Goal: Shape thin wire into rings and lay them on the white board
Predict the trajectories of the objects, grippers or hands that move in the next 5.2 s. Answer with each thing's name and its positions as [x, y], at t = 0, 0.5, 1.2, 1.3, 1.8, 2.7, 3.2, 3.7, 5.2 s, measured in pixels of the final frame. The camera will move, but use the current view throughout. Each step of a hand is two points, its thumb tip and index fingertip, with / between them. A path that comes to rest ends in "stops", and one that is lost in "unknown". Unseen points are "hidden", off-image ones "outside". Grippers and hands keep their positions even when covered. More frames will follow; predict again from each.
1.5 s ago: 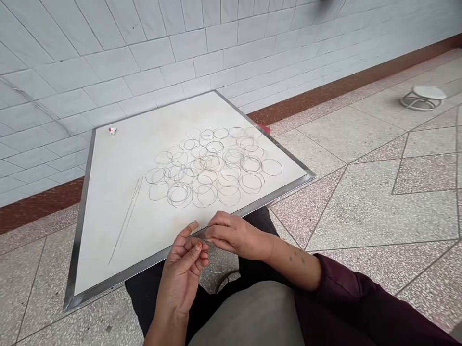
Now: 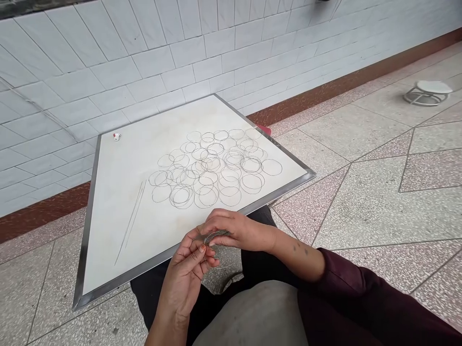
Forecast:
left hand: [205, 245]/[204, 229] [208, 245]/[209, 230] [209, 247]/[204, 224] [209, 247]/[203, 223] [206, 248]/[196, 222] [201, 244]/[188, 222] stops
right hand: [210, 245]/[201, 238] [210, 243]/[207, 244] [211, 240]/[206, 240] [210, 239]/[205, 240] [210, 232]/[206, 231] [214, 226]/[204, 221] [213, 226]/[202, 221] [214, 223]/[204, 220] [214, 221]/[203, 220]

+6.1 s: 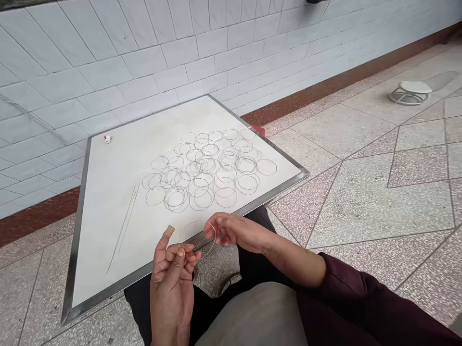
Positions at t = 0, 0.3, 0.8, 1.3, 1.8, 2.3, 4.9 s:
thin metal wire: [200, 238] [195, 239] [193, 240] [189, 239] [190, 229] [193, 232] hidden
left hand: [185, 246]/[170, 228] [182, 244]/[169, 229] [182, 245]/[168, 230] [180, 244]/[166, 231] [180, 236]/[169, 225] [183, 233]/[177, 224] [133, 266]/[131, 257]
right hand: [215, 217]/[206, 231] [213, 228]/[209, 240] [210, 230]/[211, 243] [205, 243]/[202, 244] [203, 230]/[201, 231] [203, 229]/[204, 233] [230, 247]/[225, 249]

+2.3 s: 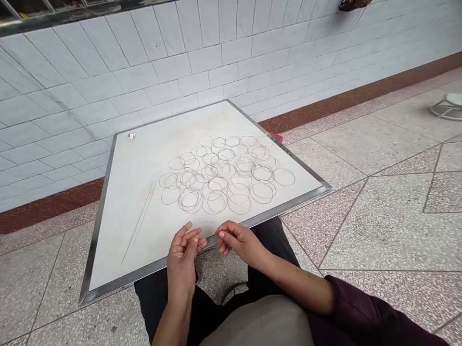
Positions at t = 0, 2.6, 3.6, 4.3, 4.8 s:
thin metal wire: [142, 216] [142, 216] [142, 216] [142, 216] [131, 212]
left hand: [197, 234]/[190, 224] [147, 259]/[145, 250] [135, 224]/[136, 212] [133, 223]/[136, 213] [145, 219]/[138, 214]
right hand: [217, 232]/[217, 236] [240, 254]/[235, 255] [237, 257]/[234, 259] unknown

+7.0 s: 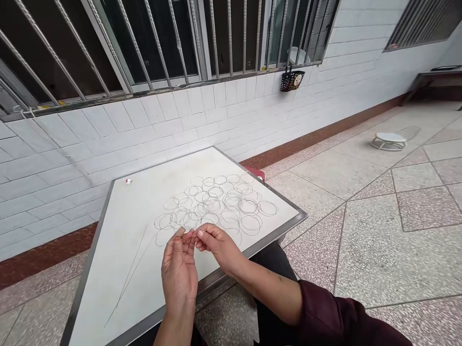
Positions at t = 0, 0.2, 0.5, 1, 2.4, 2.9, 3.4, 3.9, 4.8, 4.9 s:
thin metal wire: [191, 234] [191, 219] [194, 204] [192, 200] [195, 211] [195, 215] [196, 215] [191, 212] stops
left hand: [178, 236]/[181, 231] [179, 221]/[182, 218] [181, 204]/[185, 201] [180, 198]/[185, 196] [189, 207]/[192, 203] [192, 213]/[196, 204] [193, 214]/[193, 201] [188, 213]/[189, 205] [189, 214]/[194, 214] [190, 214]/[194, 213]
right hand: [197, 231]/[195, 238] [195, 216]/[194, 224] [199, 200]/[197, 206] [196, 194]/[196, 193] [200, 211]/[195, 212] [202, 220]/[198, 221] [205, 222]/[200, 222] [198, 215]/[195, 214] [197, 211]/[190, 208] [197, 211]/[191, 208]

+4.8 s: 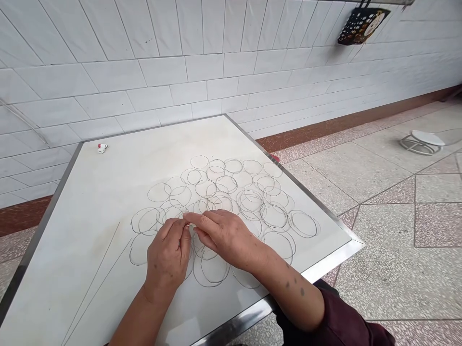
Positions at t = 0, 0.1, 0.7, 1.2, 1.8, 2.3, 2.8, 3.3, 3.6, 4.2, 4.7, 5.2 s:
thin metal wire: [188, 224] [189, 224] [194, 229] [198, 228] [199, 229] [201, 230] [204, 231] [206, 234] [208, 234] [209, 230] [209, 222] [208, 223]
left hand: [183, 229]/[191, 227] [184, 229]/[192, 226] [191, 229]/[201, 238] [191, 230]/[197, 240] [196, 231]/[201, 236] [199, 234]/[202, 239] [202, 234]/[204, 243] [207, 240]/[209, 240] [207, 237]/[209, 241] [206, 239]/[205, 244] [202, 233]/[195, 240] [200, 234]/[196, 241]
right hand: [199, 229]/[185, 219] [198, 228]/[187, 221] [201, 226]/[196, 227] [207, 225]/[197, 227] [210, 226]/[198, 230] [213, 227]/[199, 231] [211, 229]/[202, 235] [213, 232]/[200, 237] [211, 232]/[202, 238] [210, 229]/[207, 230] [217, 201]/[209, 218] [212, 212]/[214, 226]

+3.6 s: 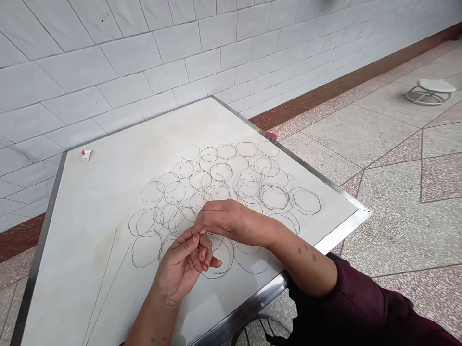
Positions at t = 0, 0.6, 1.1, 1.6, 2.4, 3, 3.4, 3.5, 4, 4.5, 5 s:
thin metal wire: [201, 233] [201, 229] [201, 220] [200, 221] [199, 220] [196, 218] [197, 219] [196, 219] [192, 216] [185, 219] [184, 216]
left hand: [201, 237]/[204, 240] [200, 239]/[199, 244] [195, 234]/[189, 241] [194, 234]/[191, 242] [195, 232]/[193, 243] [194, 231]/[192, 239] [196, 230]/[196, 241] [195, 230]/[195, 240] [188, 228]/[186, 235] [175, 225]/[170, 229] [173, 226]/[170, 230]
right hand: [204, 231]/[196, 238] [202, 228]/[199, 229] [206, 198]/[201, 216] [202, 210]/[207, 223] [205, 206]/[202, 206] [207, 206]/[198, 207] [202, 210]/[199, 212] [202, 210]/[200, 211] [205, 204]/[202, 205] [196, 229]/[197, 227] [195, 223]/[199, 222]

